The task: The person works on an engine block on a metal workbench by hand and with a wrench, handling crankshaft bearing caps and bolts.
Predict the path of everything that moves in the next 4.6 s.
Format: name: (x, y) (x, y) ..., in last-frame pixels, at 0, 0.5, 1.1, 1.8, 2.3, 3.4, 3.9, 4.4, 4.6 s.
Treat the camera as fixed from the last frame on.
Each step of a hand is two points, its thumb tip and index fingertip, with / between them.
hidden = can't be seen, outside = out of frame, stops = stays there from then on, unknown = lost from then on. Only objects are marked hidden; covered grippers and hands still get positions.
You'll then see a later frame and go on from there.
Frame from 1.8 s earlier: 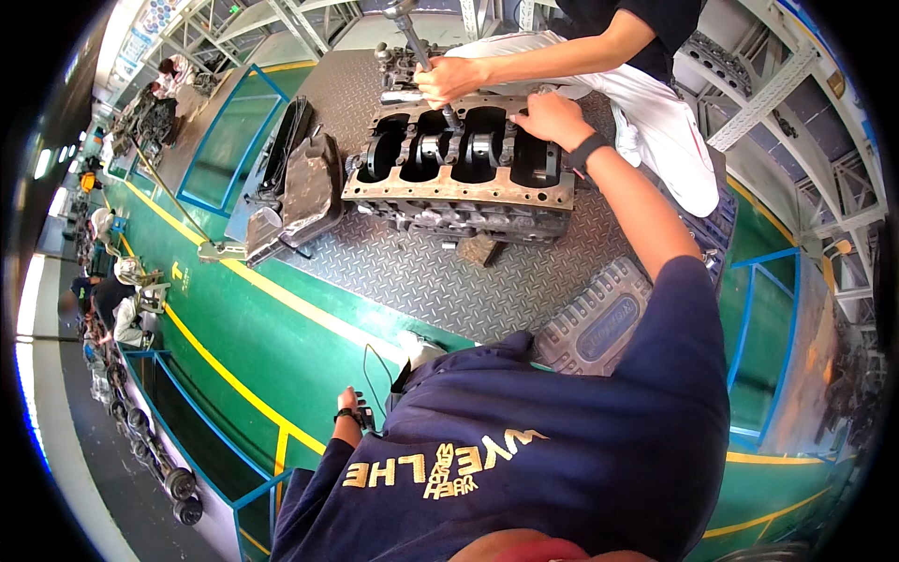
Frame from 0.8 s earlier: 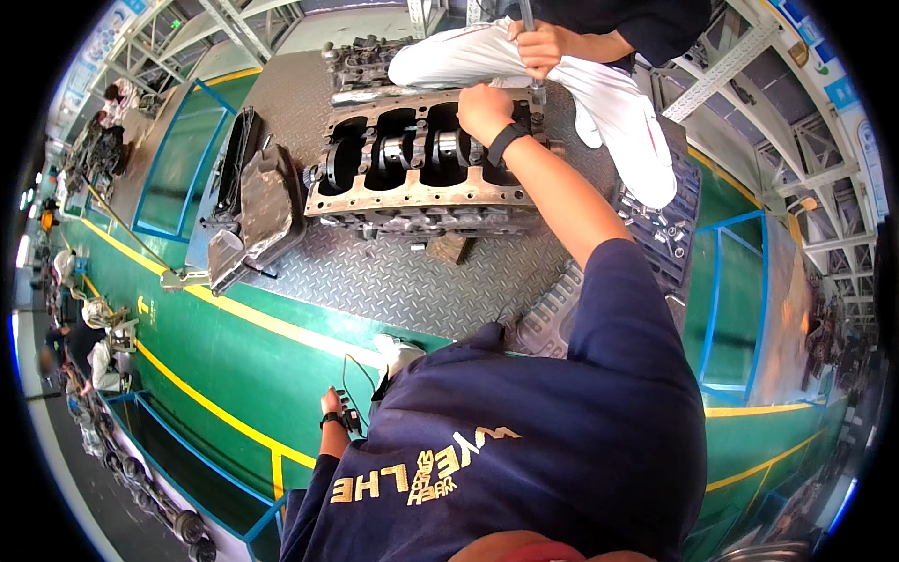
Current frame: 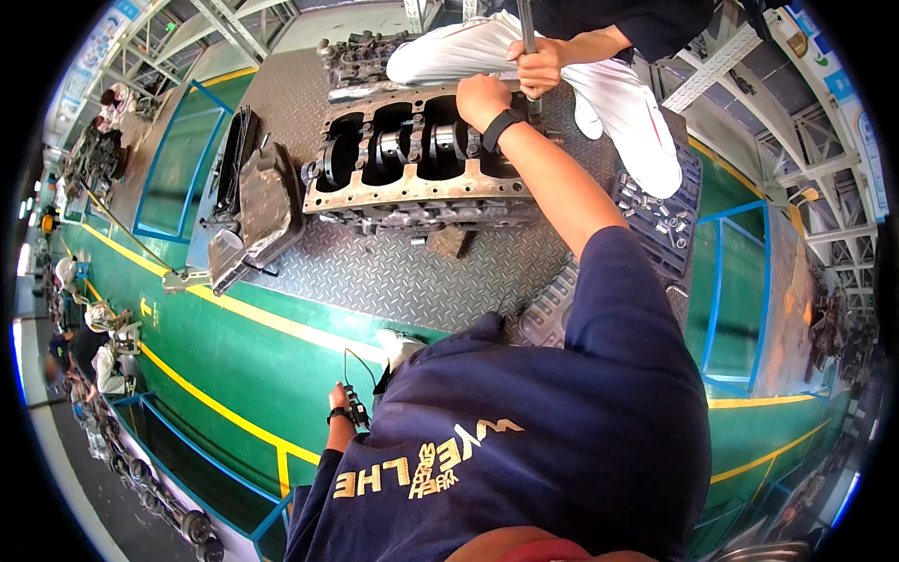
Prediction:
left hand: (335, 380)/(350, 385) (335, 379)/(350, 384) (341, 375)/(353, 379) (346, 380)/(358, 381) (351, 388)/(366, 391) (360, 380)/(375, 385) (346, 386)/(361, 386) (303, 311)/(315, 318) (266, 270)/(279, 280)
right hand: (467, 95)/(470, 98) (462, 99)/(463, 101) (464, 97)/(467, 98) (462, 115)/(472, 101) (469, 113)/(483, 106) (485, 103)/(491, 86) (475, 103)/(488, 88) (508, 103)/(524, 89) (516, 114)/(537, 98)

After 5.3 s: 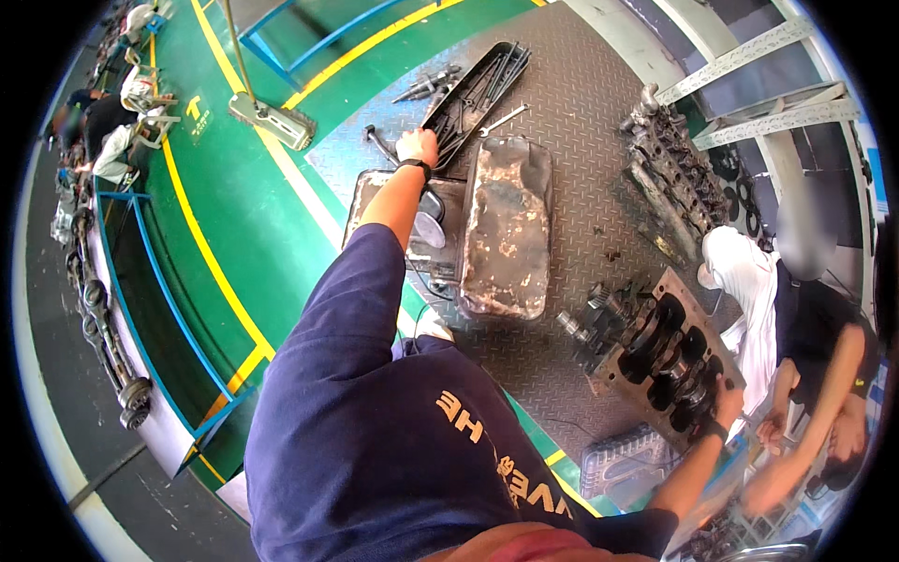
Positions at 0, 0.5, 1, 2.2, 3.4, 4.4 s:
long dark steel bolt: hidden (451, 117) (624, 322) (577, 320) (605, 342) (658, 380)
left hand: (428, 142)/(426, 143) (430, 126)/(428, 121) (578, 318)/(591, 320) (572, 308)/(584, 307) (609, 330)/(616, 336) (642, 406)/(645, 397)
right hand: (720, 377)/(732, 383) (714, 379)/(727, 386) (717, 368)/(730, 374) (713, 371)/(727, 365) (717, 373)/(725, 382) (639, 419)/(660, 408)

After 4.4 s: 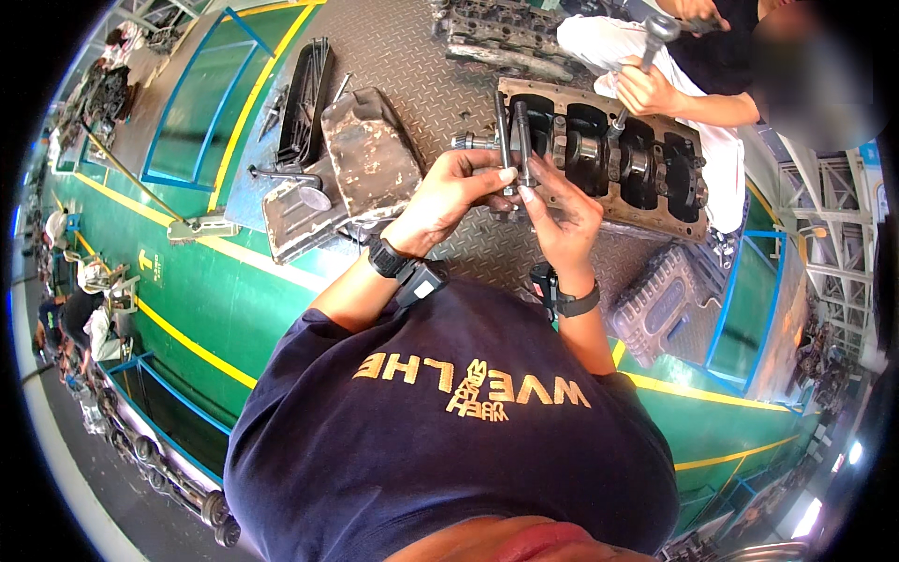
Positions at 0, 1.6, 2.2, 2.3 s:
shorter dark bearing cap bolt: (524, 143) (469, 137) (486, 200) (497, 202)
left hand: (507, 172)/(519, 169) (293, 161)/(288, 166) (476, 230)/(502, 176) (487, 230)/(509, 181)
right hand: (527, 190)/(531, 161) (487, 166)/(493, 154) (477, 202)/(482, 197) (488, 205)/(494, 199)

